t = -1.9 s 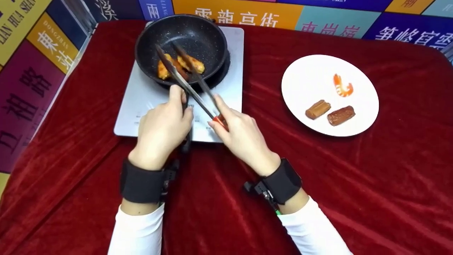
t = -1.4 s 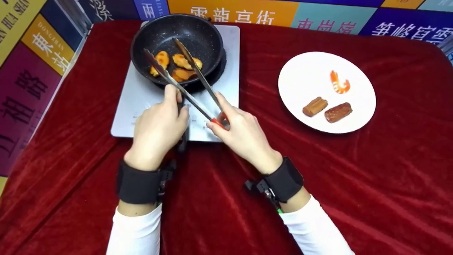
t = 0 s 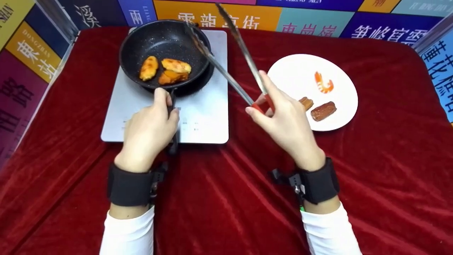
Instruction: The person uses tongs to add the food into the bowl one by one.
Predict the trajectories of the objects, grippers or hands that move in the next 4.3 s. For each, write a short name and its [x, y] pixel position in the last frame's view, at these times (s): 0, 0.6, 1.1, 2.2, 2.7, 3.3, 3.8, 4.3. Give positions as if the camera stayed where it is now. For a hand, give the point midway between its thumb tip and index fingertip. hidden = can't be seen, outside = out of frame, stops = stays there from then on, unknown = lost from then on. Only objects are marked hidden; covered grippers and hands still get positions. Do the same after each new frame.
metal tongs with red handle: [239, 71] [260, 65] [320, 68] [340, 98] [340, 103] [335, 104] [329, 103] [330, 101]
right hand: [258, 88] [285, 86] [336, 89] [353, 111] [352, 115] [346, 123] [340, 118] [339, 117]

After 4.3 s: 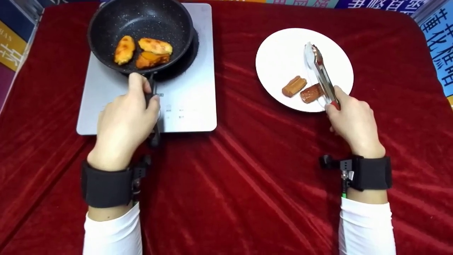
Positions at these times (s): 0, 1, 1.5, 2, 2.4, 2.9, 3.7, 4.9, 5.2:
metal tongs with red handle: [325, 79] [315, 67] [283, 62] [248, 57] [214, 52] [200, 56] [199, 60] [237, 72] [264, 80]
orange and white shrimp: [315, 53] [301, 28] [263, 20] [221, 15] [181, 5] [173, 35] [161, 32] stops
right hand: [333, 97] [324, 82] [297, 82] [266, 81] [236, 76] [221, 78] [221, 81] [264, 92] [292, 100]

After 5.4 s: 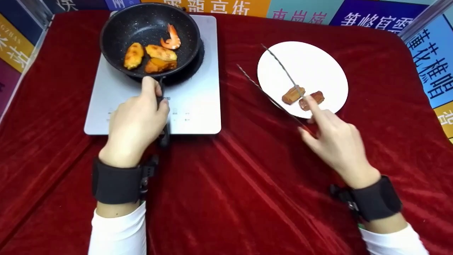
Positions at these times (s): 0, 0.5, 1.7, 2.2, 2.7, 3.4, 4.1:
metal tongs with red handle: [281, 92] [312, 106] [319, 111] [319, 111] [317, 108] [313, 107] [306, 95]
brown pork rib piece: [293, 95] [293, 95] [293, 95] [293, 89] [294, 82] [287, 79] [280, 71]
right hand: [308, 111] [334, 121] [339, 120] [338, 119] [335, 122] [329, 120] [326, 111]

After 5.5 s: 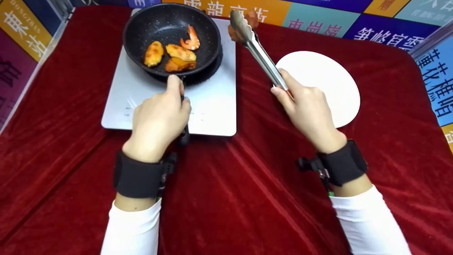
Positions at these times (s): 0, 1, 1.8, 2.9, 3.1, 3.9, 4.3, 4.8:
metal tongs with red handle: [263, 60] [238, 61] [236, 68] [290, 85] [307, 92] [362, 127] [374, 130] [367, 124]
brown pork rib piece: [243, 25] [217, 32] [197, 54] stops
right hand: [279, 77] [255, 77] [255, 81] [310, 102] [328, 109] [386, 136] [404, 136] [393, 130]

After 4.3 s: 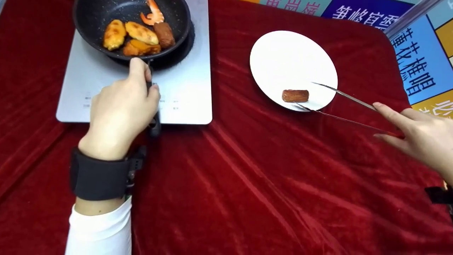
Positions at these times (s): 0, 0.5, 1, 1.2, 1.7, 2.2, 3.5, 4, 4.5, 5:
metal tongs with red handle: [350, 112] [344, 105] [328, 103] [328, 102] [320, 105] [323, 115] [299, 92] [266, 73] [231, 50] [200, 30]
reddish-brown pork rib piece: [295, 96] [295, 96] [291, 82] [291, 80] [289, 72] [290, 75] [273, 41] [239, 16] outside outside
right hand: [378, 116] [368, 111] [352, 114] [349, 115] [334, 117] [329, 122] [307, 110] [275, 92] [237, 62] [207, 40]

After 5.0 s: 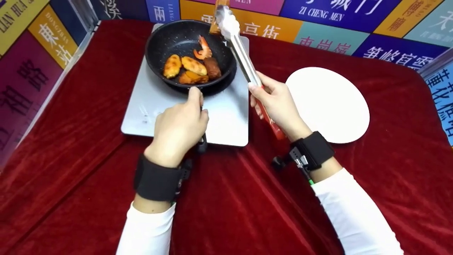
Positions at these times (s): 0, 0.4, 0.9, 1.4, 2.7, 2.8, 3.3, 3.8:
metal tongs with red handle: [247, 67] [229, 56] [223, 55] [220, 58] [264, 74] [278, 84] [291, 128] [289, 143]
reddish-brown pork rib piece: [219, 17] [200, 18] [193, 27] [181, 31] [193, 47] stops
right hand: [252, 75] [240, 71] [235, 68] [233, 70] [280, 94] [293, 103] [305, 140] [305, 154]

